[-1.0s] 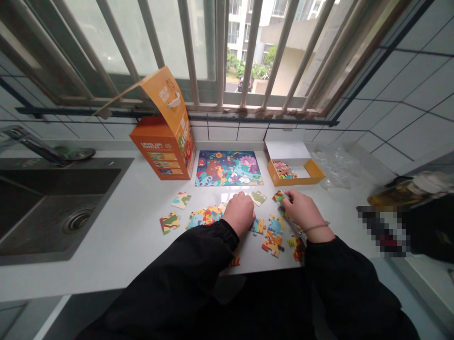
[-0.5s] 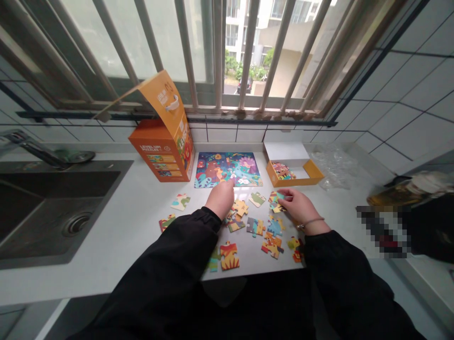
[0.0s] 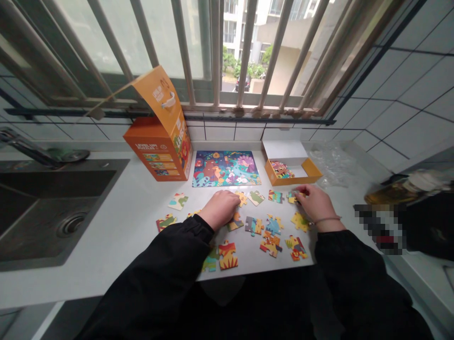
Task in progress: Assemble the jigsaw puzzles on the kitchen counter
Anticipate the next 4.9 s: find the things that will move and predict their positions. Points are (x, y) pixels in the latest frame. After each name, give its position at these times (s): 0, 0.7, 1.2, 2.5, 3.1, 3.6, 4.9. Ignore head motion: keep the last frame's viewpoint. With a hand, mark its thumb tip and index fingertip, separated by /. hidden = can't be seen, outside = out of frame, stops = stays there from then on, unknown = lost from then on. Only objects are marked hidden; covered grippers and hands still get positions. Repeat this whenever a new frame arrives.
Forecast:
green and turquoise puzzle piece: hidden hidden hidden (202, 227) (202, 227) (201, 227) (126, 252)
left hand: (234, 205)/(237, 209) (208, 229)/(204, 210) (203, 225)/(198, 205) (191, 230)/(191, 214) (196, 225)/(192, 211) (201, 236)/(201, 215) (177, 234)/(184, 227)
right hand: (298, 195)/(296, 192) (227, 226)/(220, 206) (233, 226)/(233, 212) (229, 227)/(222, 209) (231, 209)/(224, 195) (236, 219)/(227, 206) (197, 245)/(196, 239)

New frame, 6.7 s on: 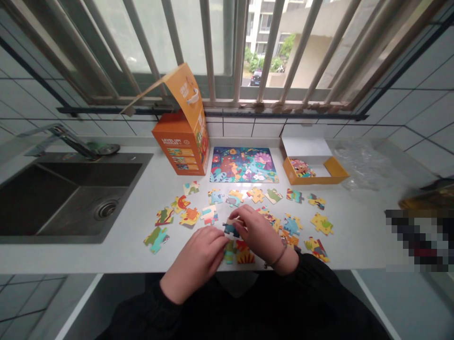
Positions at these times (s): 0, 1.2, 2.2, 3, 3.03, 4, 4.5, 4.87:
blue and cream puzzle piece: (231, 229) hidden (225, 217) stops
left hand: (222, 247)/(232, 244) (250, 227)/(252, 219) (256, 221)/(255, 221) (264, 233)/(270, 227) (264, 235)/(270, 229) (282, 268)/(290, 244) (278, 266)/(282, 242) (241, 264)/(249, 255)
right hand: (239, 223)/(233, 220) (270, 218)/(268, 212) (273, 227)/(272, 224) (283, 216)/(282, 209) (284, 214)/(283, 208) (323, 231)/(322, 219) (319, 207)/(316, 198) (314, 203)/(317, 196)

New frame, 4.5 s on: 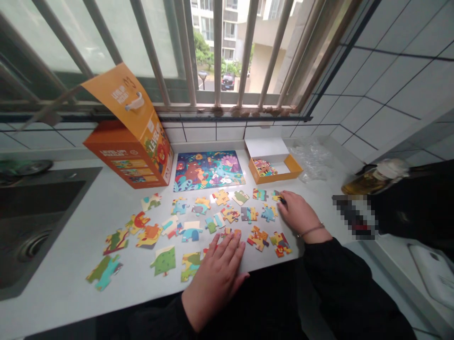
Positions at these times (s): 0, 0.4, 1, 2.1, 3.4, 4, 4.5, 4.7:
yellow, grey and navy puzzle piece: (279, 197) (281, 198) (224, 248) (193, 256) (210, 269) (211, 258) (223, 244) (224, 244)
teal, green and orange puzzle piece: (260, 195) (260, 195) (260, 195) (259, 195) (216, 240) (207, 238) (200, 238) (201, 241)
left hand: (244, 272)/(246, 246) (207, 280)/(215, 268) (221, 258)/(218, 242) (196, 250)/(196, 237) (209, 258)/(215, 257) (198, 249)/(205, 247) (196, 253)/(197, 246) (197, 253)/(197, 244)
right hand: (281, 204)/(279, 196) (277, 200)/(280, 193) (227, 244)/(233, 246) (260, 200)/(261, 192) (224, 238)/(220, 230) (218, 250)/(221, 242) (230, 240)/(232, 233) (230, 239)/(233, 231)

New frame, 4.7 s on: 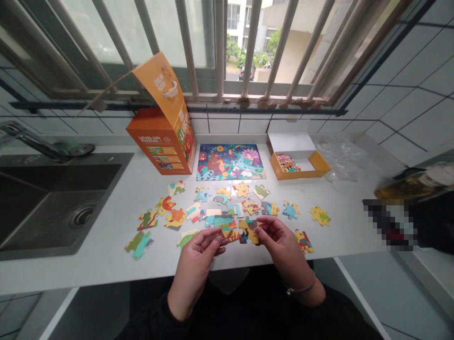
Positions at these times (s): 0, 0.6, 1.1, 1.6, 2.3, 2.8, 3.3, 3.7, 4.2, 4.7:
yellow, grey and navy puzzle piece: (249, 231) (249, 231) (243, 264) (240, 277) (203, 247) (200, 246) (207, 248) (216, 244) (219, 242) (222, 245)
teal, green and orange puzzle piece: (226, 227) (226, 228) (205, 214) (191, 215) (196, 209) (196, 201) (284, 191) (290, 193) (298, 195) (298, 195)
left hand: (224, 237)/(221, 230) (226, 235)/(214, 220) (205, 221)/(197, 214) (193, 219)/(190, 216) (203, 256)/(198, 251) (200, 257)/(196, 250) (204, 257)/(198, 249) (217, 251)/(208, 243) (223, 250)/(213, 243) (225, 252)/(217, 245)
right hand: (256, 228)/(256, 221) (256, 227)/(256, 221) (246, 249)/(238, 248) (238, 257)/(234, 256) (201, 218)/(202, 207) (202, 216)/(197, 211) (284, 196)/(288, 188) (277, 197)/(277, 195) (249, 207)/(249, 199) (249, 211)/(249, 198)

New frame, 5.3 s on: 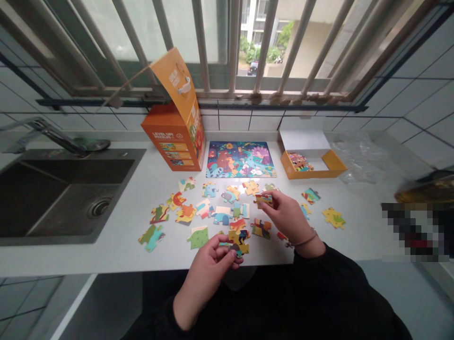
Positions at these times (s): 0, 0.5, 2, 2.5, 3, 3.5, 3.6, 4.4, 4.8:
yellow, grey and navy puzzle piece: (238, 244) (238, 250) (241, 236) (267, 229) (267, 227) (267, 221) (267, 221) (267, 221) hidden
yellow and red patterned puzzle piece: (263, 199) (240, 222) (240, 217) (265, 210) (267, 209) (264, 203) stops
grey and orange puzzle piece: (262, 229) hidden (261, 228) (285, 219) stops
grey, blue and yellow puzzle piece: (279, 209) (279, 209) (279, 209) (304, 205) stops
left hand: (241, 250)/(232, 241) (242, 246)/(238, 245) (242, 229)/(237, 235) (267, 220)/(262, 227) (252, 230)/(253, 222) (228, 238)/(236, 224) (215, 224)/(219, 211) (200, 215)/(202, 205) (210, 195)/(212, 182)
right hand: (259, 204)/(259, 198) (233, 225)/(237, 220) (267, 236)/(258, 220) (288, 227)/(282, 211) (271, 235)/(261, 217) (271, 230)/(261, 214) (271, 230)/(262, 215) (222, 221)/(218, 209) (232, 225)/(227, 208)

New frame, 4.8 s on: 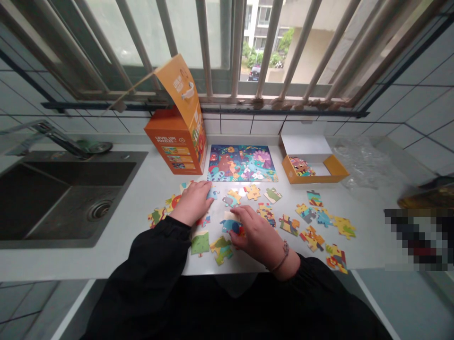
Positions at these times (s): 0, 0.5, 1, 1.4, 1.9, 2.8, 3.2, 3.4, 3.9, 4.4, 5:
blue and cream puzzle piece: (231, 223) (264, 222) (263, 223) (266, 224) (265, 225) (258, 235) (256, 235) (256, 235) (256, 234) (252, 229) (246, 240)
pink, teal and cream puzzle piece: (204, 218) (204, 218) (204, 218) (204, 218) (204, 218) (204, 217) (224, 225) (226, 228) (218, 220) (213, 214) (213, 214)
light blue puzzle piece: (213, 195) (224, 198) (236, 218) (227, 211) (206, 194) stops
left hand: (211, 199)/(213, 186) (226, 199)/(220, 195) (244, 232)/(235, 207) (230, 217)/(221, 204) (206, 195)/(196, 187) (205, 220)/(198, 213) (221, 220)/(220, 218) (224, 222)/(223, 219) (216, 216)/(216, 213) (229, 219)/(230, 225) (248, 249)/(242, 250)
right hand: (233, 230)/(229, 213) (263, 232)/(266, 214) (264, 233)/(268, 214) (267, 234)/(270, 214) (267, 234)/(270, 215) (261, 246)/(260, 225) (260, 246)/(259, 224) (260, 246)/(259, 225) (260, 245)/(259, 224) (255, 240)/(255, 219) (249, 252)/(248, 231)

